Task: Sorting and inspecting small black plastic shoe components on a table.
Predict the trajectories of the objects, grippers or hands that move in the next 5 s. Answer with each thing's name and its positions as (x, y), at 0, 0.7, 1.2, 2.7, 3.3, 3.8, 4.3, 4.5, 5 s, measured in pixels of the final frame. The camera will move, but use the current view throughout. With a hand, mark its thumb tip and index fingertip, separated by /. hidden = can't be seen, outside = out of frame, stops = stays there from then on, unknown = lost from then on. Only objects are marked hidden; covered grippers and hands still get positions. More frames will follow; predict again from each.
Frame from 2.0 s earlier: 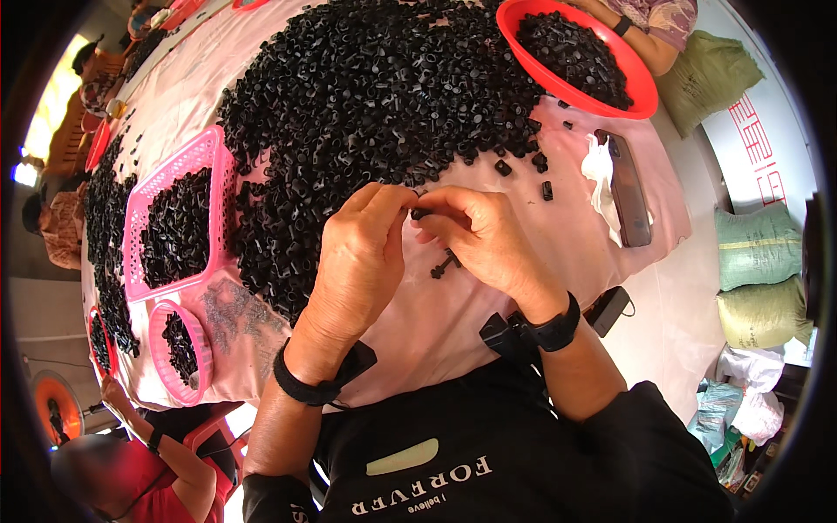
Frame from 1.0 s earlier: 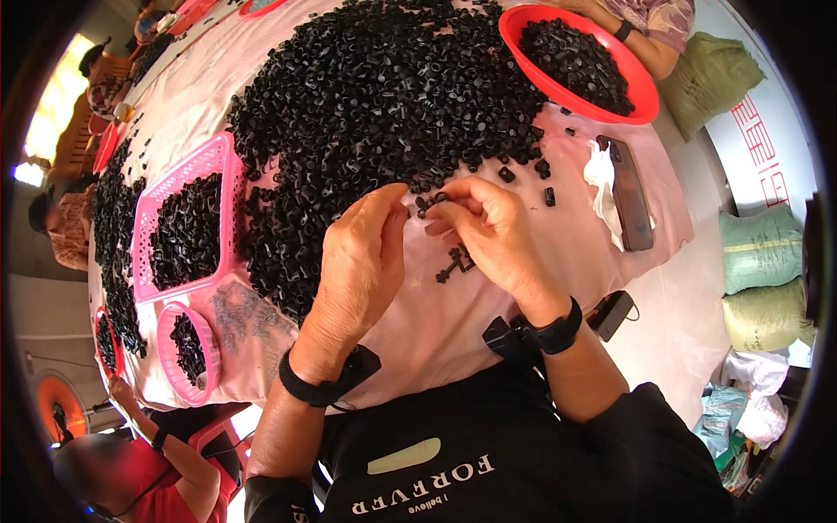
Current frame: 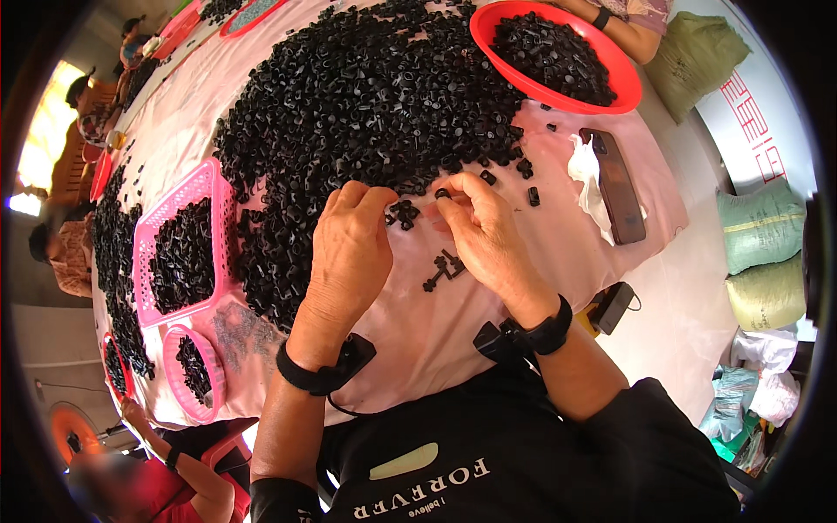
small black plastic cap: (442, 194) (425, 207) (429, 204) (450, 188) (450, 188) (453, 187) stops
left hand: (376, 213)/(391, 192) (373, 203)/(386, 181) (374, 206)/(383, 190) (399, 217)/(404, 206) (388, 202)/(397, 193) (392, 193)/(412, 172) (410, 193)/(421, 172) (410, 197)/(422, 172) (394, 195)/(411, 168)
right hand: (440, 200)/(438, 192) (430, 217)/(431, 204) (431, 210)/(434, 197) (445, 195)/(445, 191) (450, 197)/(443, 188) (453, 196)/(452, 183) (457, 191)/(451, 177) (456, 195)/(455, 182) (458, 192)/(458, 176)

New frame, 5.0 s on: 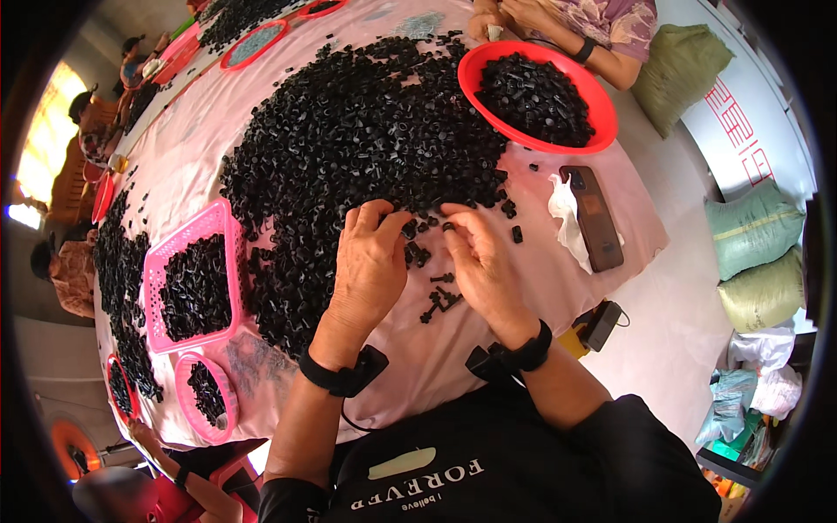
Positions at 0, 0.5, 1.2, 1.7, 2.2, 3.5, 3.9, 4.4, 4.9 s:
small black plastic cap: (447, 226) (450, 224) (453, 222) (434, 240) (441, 233) (435, 238) (434, 239) (442, 235) (471, 214)
left hand: (390, 237)/(405, 212) (418, 235)/(437, 206) (371, 273)/(377, 264) (375, 256)/(393, 232) (376, 263)/(393, 228) (364, 261)/(380, 230) (369, 248)/(384, 225) (395, 220)/(407, 205) (427, 209)/(433, 203)
right hand: (447, 233)/(448, 217) (446, 234)/(444, 224) (450, 227)/(444, 223) (433, 246)/(426, 233) (438, 239)/(433, 225) (433, 243)/(428, 232) (433, 245)/(431, 235) (438, 238)/(433, 235) (468, 219)/(462, 209)

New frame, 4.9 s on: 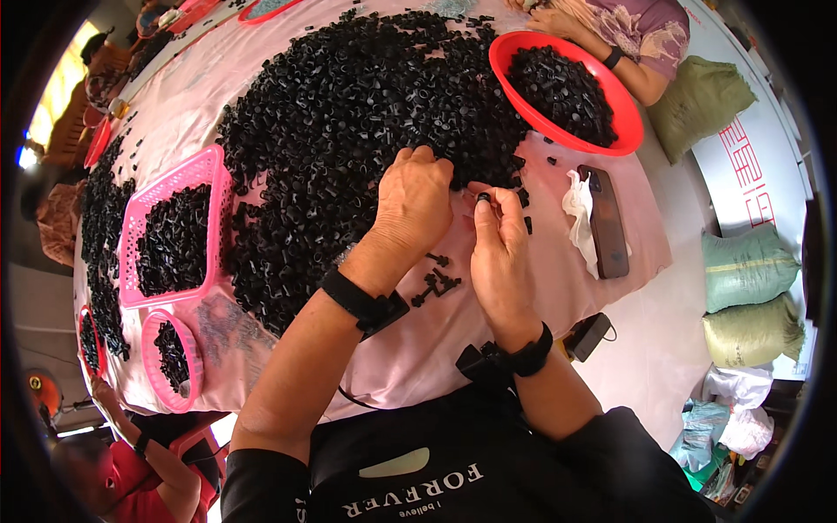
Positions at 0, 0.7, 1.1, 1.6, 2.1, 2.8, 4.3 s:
small black plastic cap: (484, 197) (467, 202) (463, 202) (453, 208) (454, 207) (453, 209) (438, 217)
left hand: (436, 187)/(443, 182) (381, 221)/(391, 215) (353, 246)/(361, 237) (403, 263)/(415, 254) (364, 249)/(375, 234) (348, 267)/(353, 262) (357, 292)/(363, 280)
right hand: (480, 202)/(474, 191) (467, 204)/(462, 200) (458, 207)/(456, 206) (452, 210)/(445, 208) (452, 211)/(447, 210) (453, 209)/(445, 207) (438, 219)/(428, 217)

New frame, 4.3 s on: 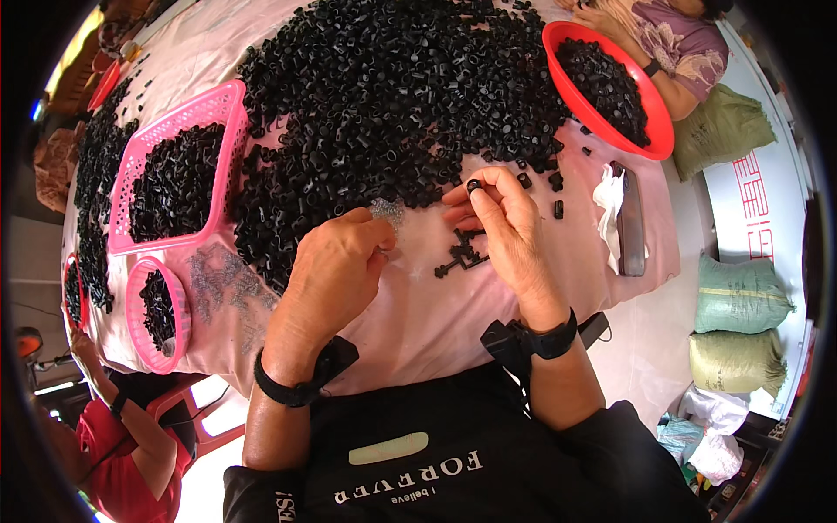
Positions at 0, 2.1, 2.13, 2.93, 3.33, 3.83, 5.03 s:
small black plastic cap: (473, 186) (441, 213) (440, 213) (442, 210) (438, 213) (444, 210) (417, 243)
left hand: (374, 254)/(383, 242) (383, 244)/(387, 235) (382, 242)/(387, 235) (386, 226)/(396, 217) (387, 230)/(389, 218) (380, 224)/(390, 217) (390, 240)/(401, 226)
right hand: (474, 188)/(462, 184) (442, 221)/(440, 213) (443, 221)/(441, 213) (441, 217)/(441, 208) (440, 220)/(440, 211) (443, 219)/(443, 205) (423, 252)/(417, 233)

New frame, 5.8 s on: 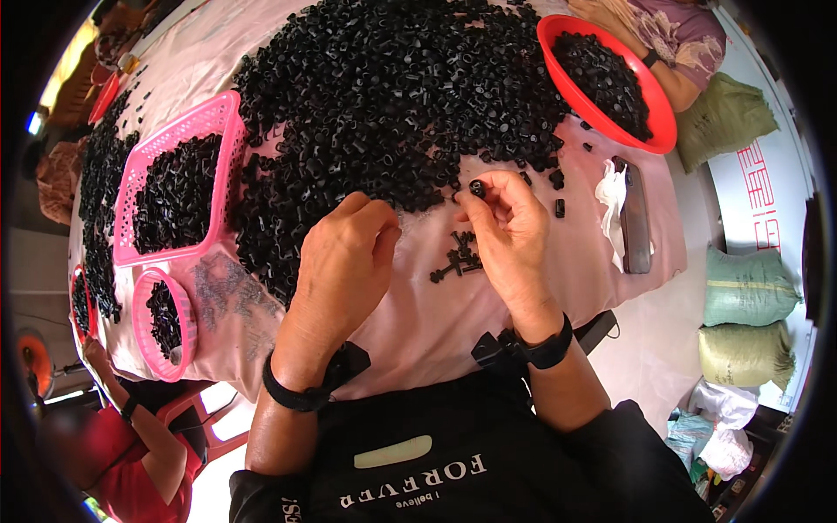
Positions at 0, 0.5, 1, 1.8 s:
small black plastic cap: (477, 188) (468, 188) (457, 193) (434, 211)
tiny silver metal spring: (397, 225) (402, 220) (406, 215) (414, 211)
left hand: (383, 231)/(388, 226) (399, 217)/(408, 204) (384, 224)/(406, 203) (390, 211)/(399, 200)
right hand: (459, 196)/(468, 182) (454, 195)/(460, 181) (447, 200)/(450, 190) (434, 218)/(435, 206)

